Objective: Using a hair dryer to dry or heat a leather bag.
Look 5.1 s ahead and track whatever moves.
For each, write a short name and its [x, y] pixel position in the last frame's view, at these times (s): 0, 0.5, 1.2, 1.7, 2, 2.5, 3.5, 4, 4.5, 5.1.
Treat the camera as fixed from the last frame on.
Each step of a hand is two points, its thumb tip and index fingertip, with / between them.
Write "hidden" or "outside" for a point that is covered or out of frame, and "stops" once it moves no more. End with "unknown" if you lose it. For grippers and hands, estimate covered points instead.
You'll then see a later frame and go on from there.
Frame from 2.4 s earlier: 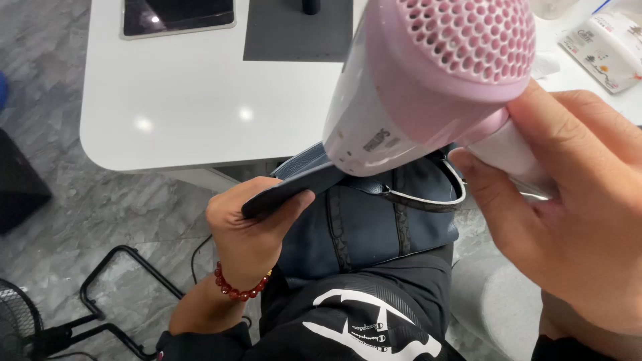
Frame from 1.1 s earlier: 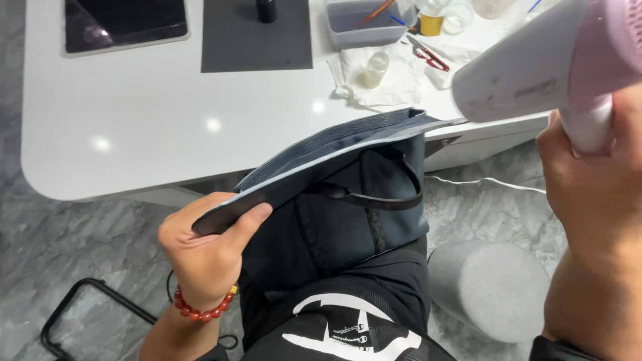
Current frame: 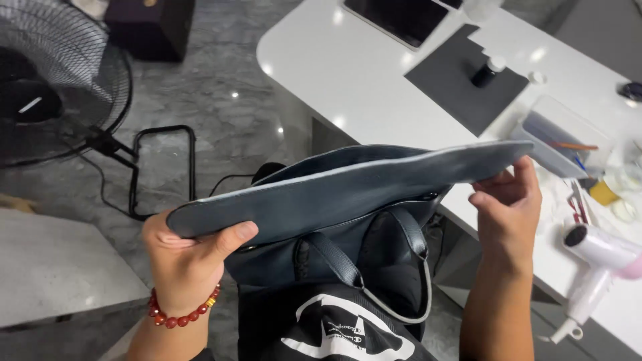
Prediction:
blue-gray leather bag: [341, 216] [190, 249] [166, 282] [119, 293] [140, 281] [138, 294] [198, 282] [141, 298] [143, 306] [156, 309]
left hand: [248, 224]/[241, 212] [85, 296]/[79, 287] [63, 353]/[69, 346] [100, 356]/[95, 358] [108, 357]/outside [95, 358]/[86, 353] outside outside outside outside
right hand: [475, 195]/[497, 153] [241, 136]/[235, 127] [210, 155]/[204, 153] [185, 208]/[174, 181] [151, 230]/[121, 179] [175, 208]/[145, 192] [219, 181]/[138, 145] [198, 184]/[185, 167] [200, 205]/[176, 187] [193, 206]/[173, 202]

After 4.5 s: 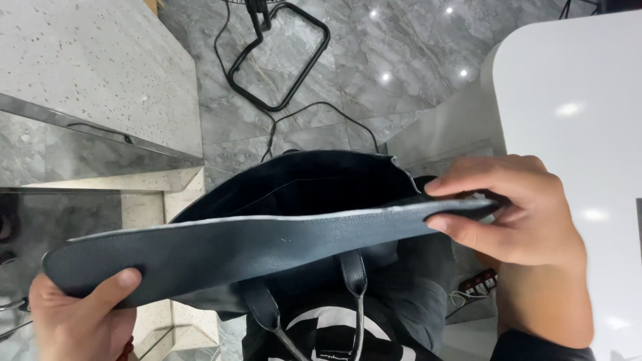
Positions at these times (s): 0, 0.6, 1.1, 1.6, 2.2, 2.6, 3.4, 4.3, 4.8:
blue-gray leather bag: [286, 236] [287, 241] [287, 244] [293, 241] [297, 240] stops
left hand: [131, 273]/[122, 255] [112, 290]/[107, 282] [108, 311]/[100, 303] [118, 331]/[140, 330] [119, 335]/[137, 331] [113, 342]/[135, 322] [121, 346]/[141, 320] [115, 338]/[142, 318] [120, 339]/[136, 325]
right hand: [435, 219]/[437, 185] [446, 229]/[438, 212] [446, 257]/[440, 235] [455, 263]/[467, 245] [451, 258]/[452, 251] [452, 257]/[452, 249] [455, 252]/[464, 248] [449, 249]/[460, 249] [436, 270]/[447, 267]

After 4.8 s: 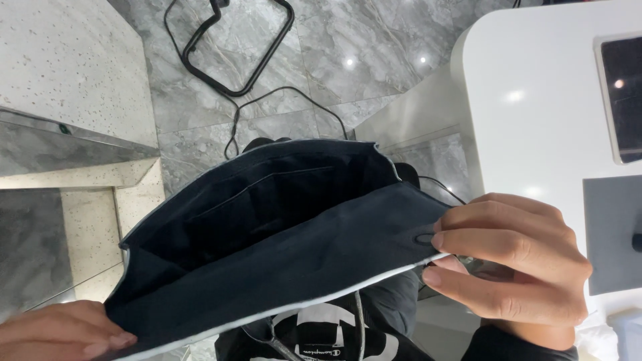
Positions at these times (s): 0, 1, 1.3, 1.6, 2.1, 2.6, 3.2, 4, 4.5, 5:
blue-gray leather bag: [276, 239] [285, 229] [281, 222] [275, 223] [333, 241] [272, 224] [296, 228] [287, 221] [288, 212] [297, 211]
left hand: [91, 354]/[107, 339] [72, 331]/[86, 321] [59, 318]/[75, 304] [43, 291]/[62, 285] unknown
right hand: [415, 269]/[427, 267] [438, 249]/[467, 210] [446, 262]/[459, 239] [457, 284]/[469, 268] [476, 308]/[490, 298] [474, 316]/[483, 313] [460, 330]/[466, 320] [461, 325]/[472, 322] [460, 304]/[469, 297] [468, 268]/[468, 256]

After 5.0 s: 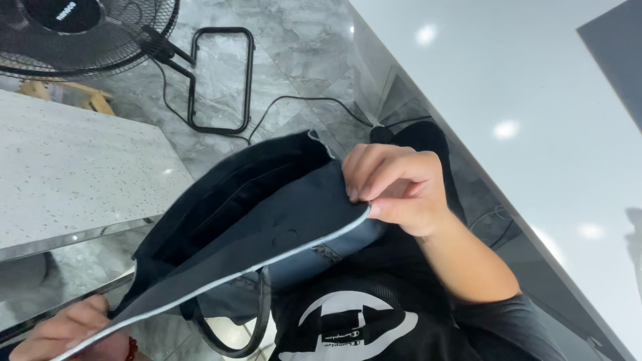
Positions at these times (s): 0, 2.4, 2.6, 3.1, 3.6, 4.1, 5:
blue-gray leather bag: [251, 231] [303, 206] [241, 270] [232, 250] [224, 254] [227, 256] [222, 263]
left hand: [75, 350]/[78, 343] [220, 293]/[232, 267] [246, 303]/[255, 269] [269, 316]/[262, 302] [249, 335]/[225, 340] [245, 353]/[239, 349] [242, 358]/[231, 354]
right hand: [371, 212]/[370, 202] [390, 37]/[358, 19] [460, 6]/outside [326, 278]/[234, 255] [353, 291]/[252, 277] [362, 300]/[258, 280] [344, 303]/[239, 303]

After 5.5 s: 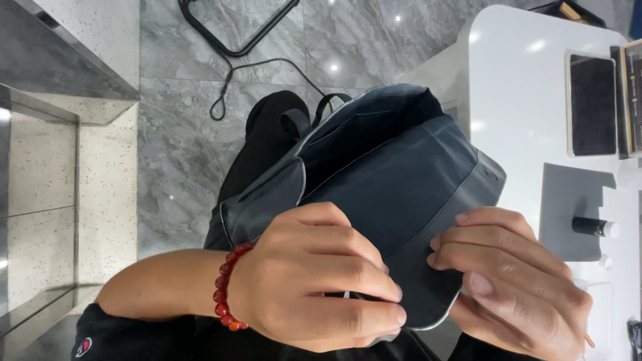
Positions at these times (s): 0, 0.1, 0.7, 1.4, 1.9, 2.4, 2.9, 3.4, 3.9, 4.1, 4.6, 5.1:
blue-gray leather bag: [376, 186] [376, 185] [380, 186] [396, 185] [406, 182] [418, 184] [424, 184] [426, 186] [430, 192] [432, 193] [441, 190] [440, 191]
left hand: [397, 323]/[393, 319] [399, 321]/[398, 320] [389, 323]/[415, 334] [392, 329]/[422, 333] [407, 326]/[443, 327] [411, 320]/[439, 315] [396, 314]/[434, 308] [380, 301]/[445, 300] [379, 292]/[390, 269] [383, 304]/[398, 276] [393, 307]/[407, 276] [399, 308]/[407, 278]
right hand: [426, 291]/[460, 253] [425, 295]/[457, 259] [423, 300]/[463, 268] [423, 298]/[462, 270] [418, 297]/[458, 262] [418, 288]/[454, 253] [416, 290]/[450, 255] [411, 291]/[448, 255] [440, 302]/[511, 281] [417, 306]/[476, 295] [389, 287]/[448, 265] [386, 288]/[455, 275]

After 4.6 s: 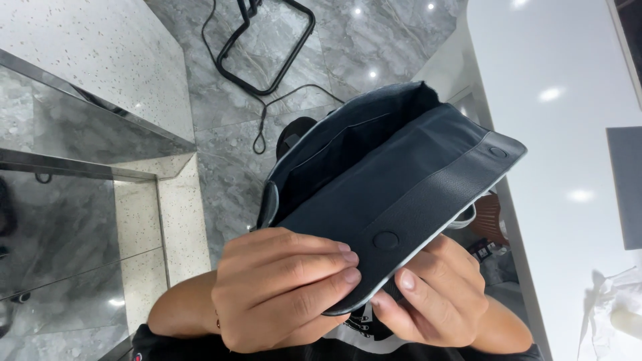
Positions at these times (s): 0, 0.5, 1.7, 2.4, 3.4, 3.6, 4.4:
blue-gray leather bag: [381, 180] [380, 181] [394, 184] [396, 182] [363, 173] [361, 172] [376, 184]
left hand: [355, 305]/[351, 272] [359, 304]/[353, 274] [346, 310]/[340, 283] [317, 257]/[304, 244] [287, 259]/[270, 249] [287, 264]/[268, 256] [280, 273]/[267, 269]
right hand: [369, 284]/[394, 255] [369, 286]/[402, 264] [402, 245]/[449, 223] [475, 222]/[533, 198] [339, 249]/[384, 164] [368, 222]/[414, 151] [457, 147]/[510, 111]

